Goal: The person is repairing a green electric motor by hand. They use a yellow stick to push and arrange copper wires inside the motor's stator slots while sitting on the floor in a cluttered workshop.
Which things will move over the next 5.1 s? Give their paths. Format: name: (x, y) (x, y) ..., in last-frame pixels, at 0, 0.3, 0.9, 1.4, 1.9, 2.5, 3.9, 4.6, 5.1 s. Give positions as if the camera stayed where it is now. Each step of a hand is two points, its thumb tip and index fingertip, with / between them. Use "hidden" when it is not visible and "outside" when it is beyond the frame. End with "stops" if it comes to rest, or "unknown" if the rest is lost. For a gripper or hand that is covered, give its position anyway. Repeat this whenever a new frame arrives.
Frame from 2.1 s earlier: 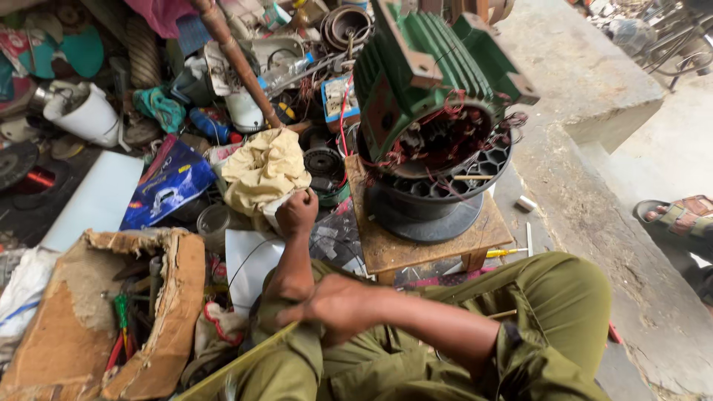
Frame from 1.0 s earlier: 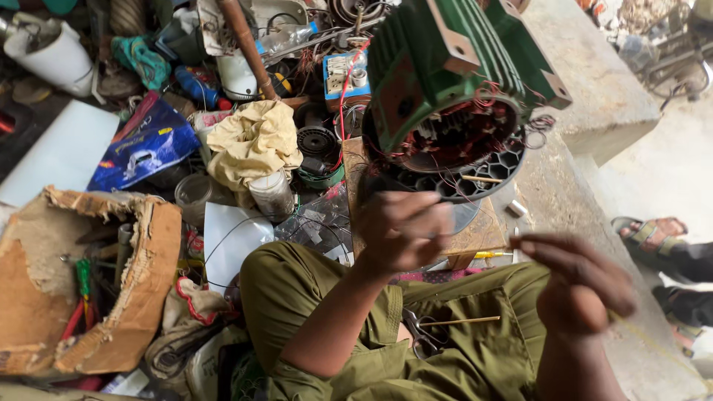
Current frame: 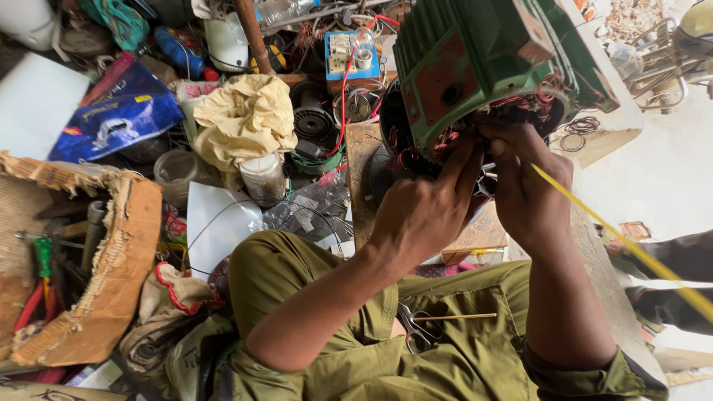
long yellow stick: (607, 226) (577, 208) (565, 199) (611, 212) (606, 212) (559, 194) (603, 244) (594, 228) (544, 184)
left hand: (482, 195)/(472, 147) (474, 193)/(473, 152) (461, 185)/(472, 148) (478, 194)/(473, 141) (486, 213)/(469, 144) (488, 206)/(473, 141) (460, 180)/(467, 137) (450, 178)/(460, 142) (467, 196)/(453, 148)
right hand: (499, 140)/(488, 129) (494, 127)/(484, 123) (497, 128)/(480, 120) (506, 132)/(488, 114) (499, 120)/(491, 111) (497, 125)/(485, 115) (502, 130)/(497, 108) (496, 134)/(487, 115) (482, 119)/(474, 110)

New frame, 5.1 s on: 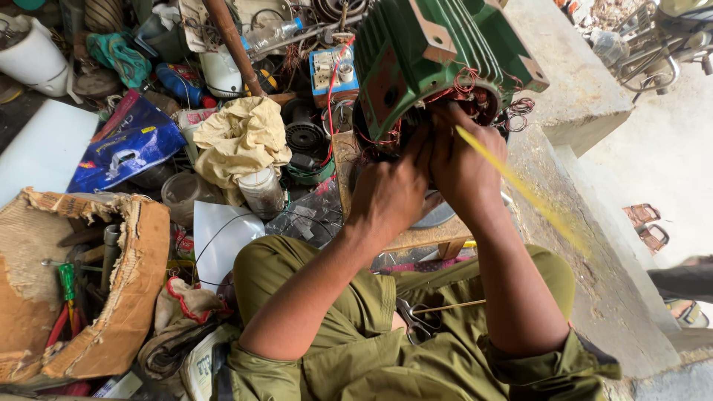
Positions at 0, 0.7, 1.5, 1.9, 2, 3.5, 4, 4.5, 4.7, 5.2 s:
long yellow stick: (507, 174) (499, 176) (648, 273) (593, 314) (584, 311) (535, 320) (535, 320) (551, 315) (565, 318) (575, 322)
left hand: (443, 192)/(424, 149) (453, 188)/(433, 134) (296, 137)/(299, 128) (393, 72)/(404, 0) (410, 72)/(406, 8) (414, 84)/outside (524, 26)/(455, 21) unknown
right hand: (444, 120)/(436, 113) (449, 119)/(442, 109) (590, 253)/(586, 251) (558, 255)/(557, 258) (554, 255)/(555, 257) (543, 253)/(547, 255) (542, 254)/(545, 255) (547, 255)/(549, 254) (553, 253)/(552, 251) (541, 248)/(536, 240)

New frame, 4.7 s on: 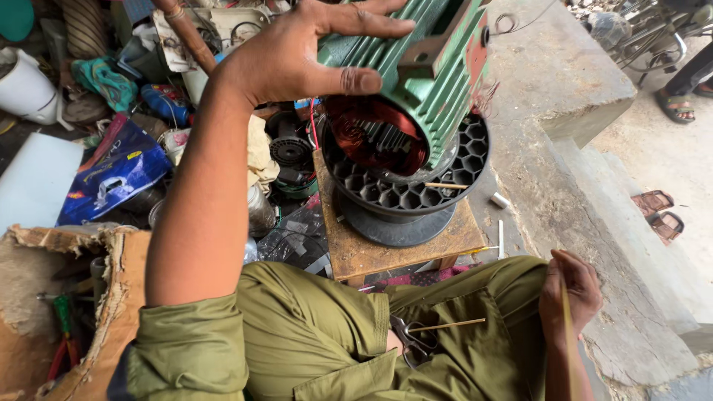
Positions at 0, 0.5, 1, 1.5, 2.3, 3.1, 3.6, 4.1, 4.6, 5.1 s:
long yellow stick: (569, 329) (577, 340) (559, 249) (564, 194) (528, 162) (580, 206) (561, 163) (510, 187) (566, 173) (543, 238)
green electric motor stator: (407, 76) (421, 92) (428, 87) (428, 87) (432, 105) (431, 105) (433, 108) (435, 109) (433, 102) (423, 109)
left hand: (373, 101)/(401, 32) (438, 92)/(421, 38) (357, 119)/(360, 82) (445, 183)/(419, 142) (438, 173)/(435, 143) (439, 171)/(434, 142) (442, 173)/(436, 147) (434, 170)/(433, 148) (436, 168)/(434, 150) (417, 161)/(363, 148)
right hand: (555, 260)/(553, 257) (538, 260)/(533, 252) (453, 173)/(442, 160) (448, 127)/(451, 144) (450, 124)/(457, 129) (460, 131)/(445, 128) (458, 121)/(453, 127) (454, 132)/(447, 135) (453, 129)/(447, 132) (455, 150)/(433, 129)

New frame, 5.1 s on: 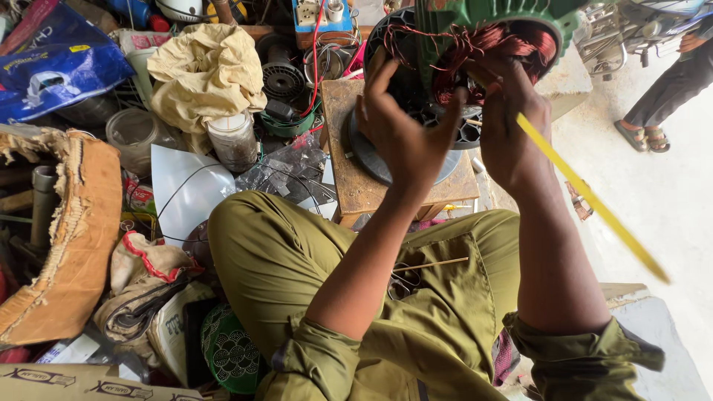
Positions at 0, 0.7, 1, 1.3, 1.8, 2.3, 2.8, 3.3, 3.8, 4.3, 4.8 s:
long yellow stick: (568, 174) (589, 183) (566, 136) (594, 116) (544, 104) (558, 120) (548, 154) (542, 145) (567, 159) (564, 160) (533, 173)
left hand: (457, 94)/(403, 72) (466, 84)/(411, 39) (468, 84)/(411, 37) (468, 85)/(411, 37) (467, 85)/(412, 40) (473, 84)/(412, 36) (484, 87)/(410, 35) (480, 85)/(411, 37) (483, 88)/(414, 34) (475, 92)/(413, 36) (467, 92)/(412, 37)
right hand: (502, 84)/(485, 60) (513, 107)/(490, 73) (493, 62)/(482, 61) (494, 58)/(487, 66) (483, 59)/(491, 58) (495, 73)/(478, 58) (501, 96)/(478, 80) (488, 76)/(477, 63) (504, 104)/(478, 86) (490, 78)/(477, 59) (494, 100)/(474, 85)

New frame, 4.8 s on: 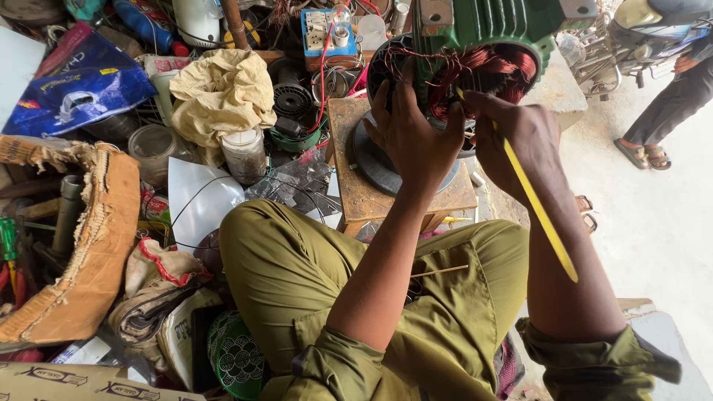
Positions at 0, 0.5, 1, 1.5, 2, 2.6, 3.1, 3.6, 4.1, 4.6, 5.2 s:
long yellow stick: (524, 180) (572, 183) (516, 151) (516, 132) (519, 180) (573, 165) (559, 184) (568, 121) (516, 169) (500, 136) (499, 132)
green electric motor stator: (485, 45) (482, 44) (480, 47) (482, 52) (482, 48) (481, 48) (478, 50) (466, 75) (476, 71) (473, 71) (478, 66)
right hand: (485, 115)/(466, 101) (486, 122)/(470, 106) (472, 84)/(470, 91) (469, 79)/(472, 84) (477, 108)/(465, 94) (490, 114)/(472, 96) (497, 111)/(482, 80) (483, 81)/(479, 80) (478, 94)/(467, 83) (472, 76)/(468, 72) (489, 88)/(473, 79)

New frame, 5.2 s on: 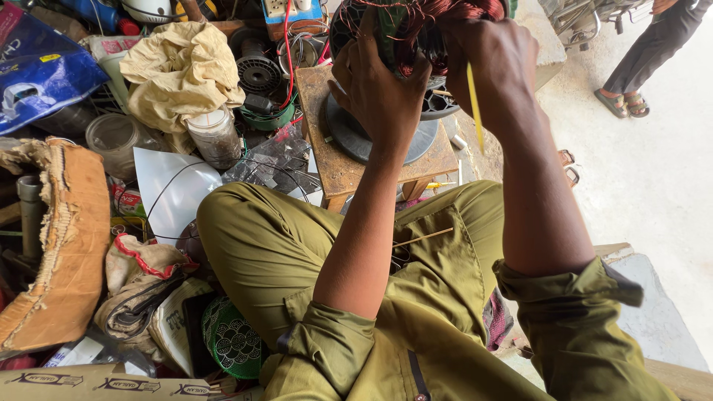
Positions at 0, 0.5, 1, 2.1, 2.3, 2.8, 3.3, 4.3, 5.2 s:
long yellow stick: (472, 89) (541, 103) (551, 107) (507, 143) (462, 100) (477, 83) (552, 107) (502, 121) (482, 86)
right hand: (459, 42)/(441, 33) (473, 59)/(459, 45) (478, 72)/(461, 56) (460, 53)/(449, 34) (441, 45)/(438, 45) (463, 46)/(450, 37) (469, 59)/(452, 48) (438, 55)/(433, 41) (434, 24)/(435, 25)

